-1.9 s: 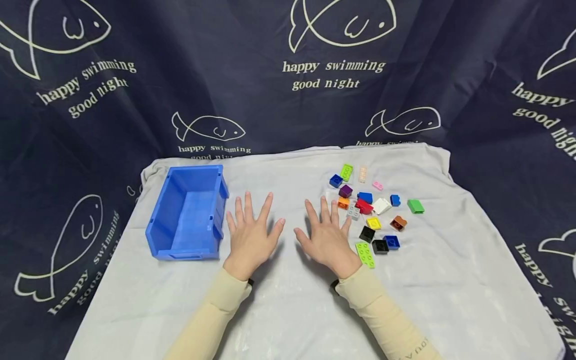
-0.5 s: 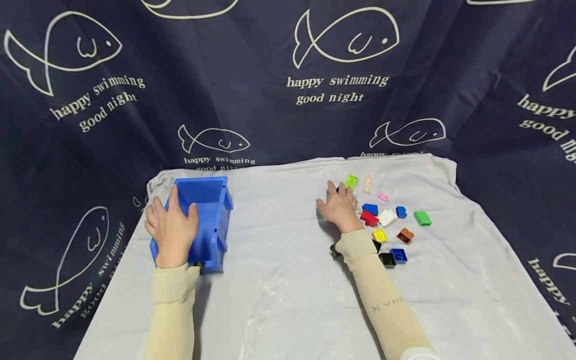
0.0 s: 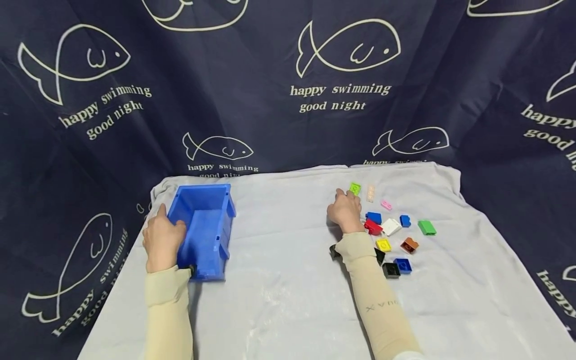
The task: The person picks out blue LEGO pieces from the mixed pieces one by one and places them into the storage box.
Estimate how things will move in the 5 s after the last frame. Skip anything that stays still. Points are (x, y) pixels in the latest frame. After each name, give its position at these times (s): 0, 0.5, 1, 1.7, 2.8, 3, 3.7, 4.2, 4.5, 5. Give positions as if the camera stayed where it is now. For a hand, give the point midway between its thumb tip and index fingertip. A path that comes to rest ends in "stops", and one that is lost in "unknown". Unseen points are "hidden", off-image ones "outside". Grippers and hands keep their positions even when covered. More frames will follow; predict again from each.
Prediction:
dark blue square LEGO brick: (339, 199) (338, 200) hidden hidden (309, 197) (301, 195) (258, 191) (226, 185) (212, 184) (197, 187)
lime green LEGO plate: (355, 189) (354, 190) (342, 190) stops
right hand: (341, 196) (344, 199) (342, 205) (341, 204) (311, 194) (303, 192) (259, 189) (227, 185) (213, 185) (198, 190)

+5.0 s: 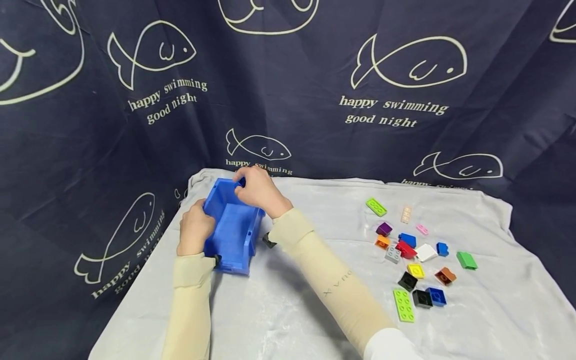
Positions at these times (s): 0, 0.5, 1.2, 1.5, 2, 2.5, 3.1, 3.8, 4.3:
dark blue square LEGO brick: (241, 182) (234, 186) hidden hidden hidden hidden hidden (248, 211) (248, 211)
right hand: (241, 185) (235, 189) (226, 196) (230, 206) (238, 210) (236, 211) (236, 205) (264, 186) (300, 187)

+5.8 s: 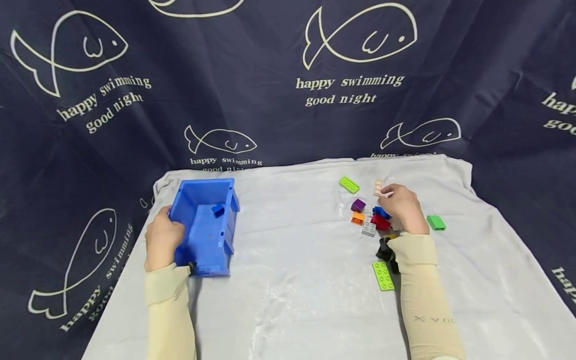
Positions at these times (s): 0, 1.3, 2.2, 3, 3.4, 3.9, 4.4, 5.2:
blue rectangular LEGO brick: (381, 212) hidden hidden (385, 195) (383, 192) (377, 193) (372, 192) (347, 194)
right hand: (388, 196) (381, 215) (384, 211) (384, 200) (382, 196) (377, 195) (373, 194) (350, 194)

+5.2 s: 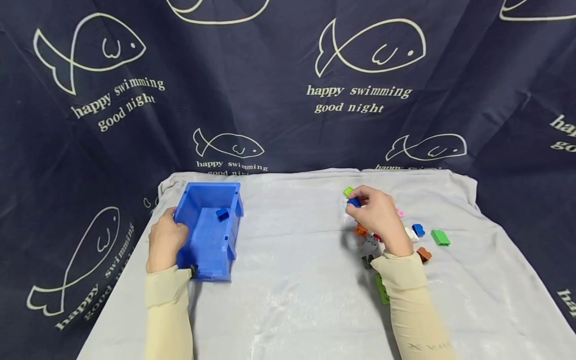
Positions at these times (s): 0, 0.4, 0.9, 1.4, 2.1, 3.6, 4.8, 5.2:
blue rectangular LEGO brick: (354, 202) (333, 197) (308, 190) (279, 185) (238, 192) hidden (210, 233) (210, 233)
right hand: (356, 203) (333, 198) (308, 192) (278, 188) (236, 193) (194, 207) (198, 215) (199, 209)

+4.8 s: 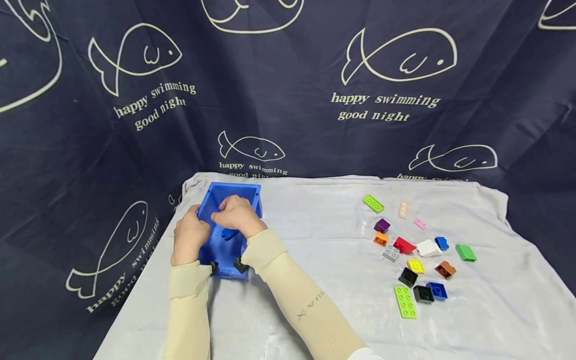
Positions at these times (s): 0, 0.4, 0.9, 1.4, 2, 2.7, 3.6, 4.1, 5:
right hand: (221, 213) (222, 208) (236, 192) (267, 178) (338, 182) (415, 198) (445, 229) (447, 239) (447, 242)

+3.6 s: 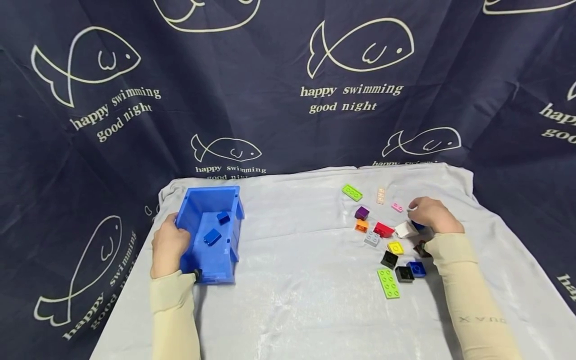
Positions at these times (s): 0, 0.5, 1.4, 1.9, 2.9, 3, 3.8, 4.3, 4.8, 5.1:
small blue LEGO brick: (418, 225) (418, 226) hidden hidden hidden hidden hidden hidden (414, 213) (410, 210)
right hand: (419, 212) (421, 221) (421, 224) (423, 225) (424, 224) (423, 224) (425, 225) (423, 217) (418, 207) (412, 203)

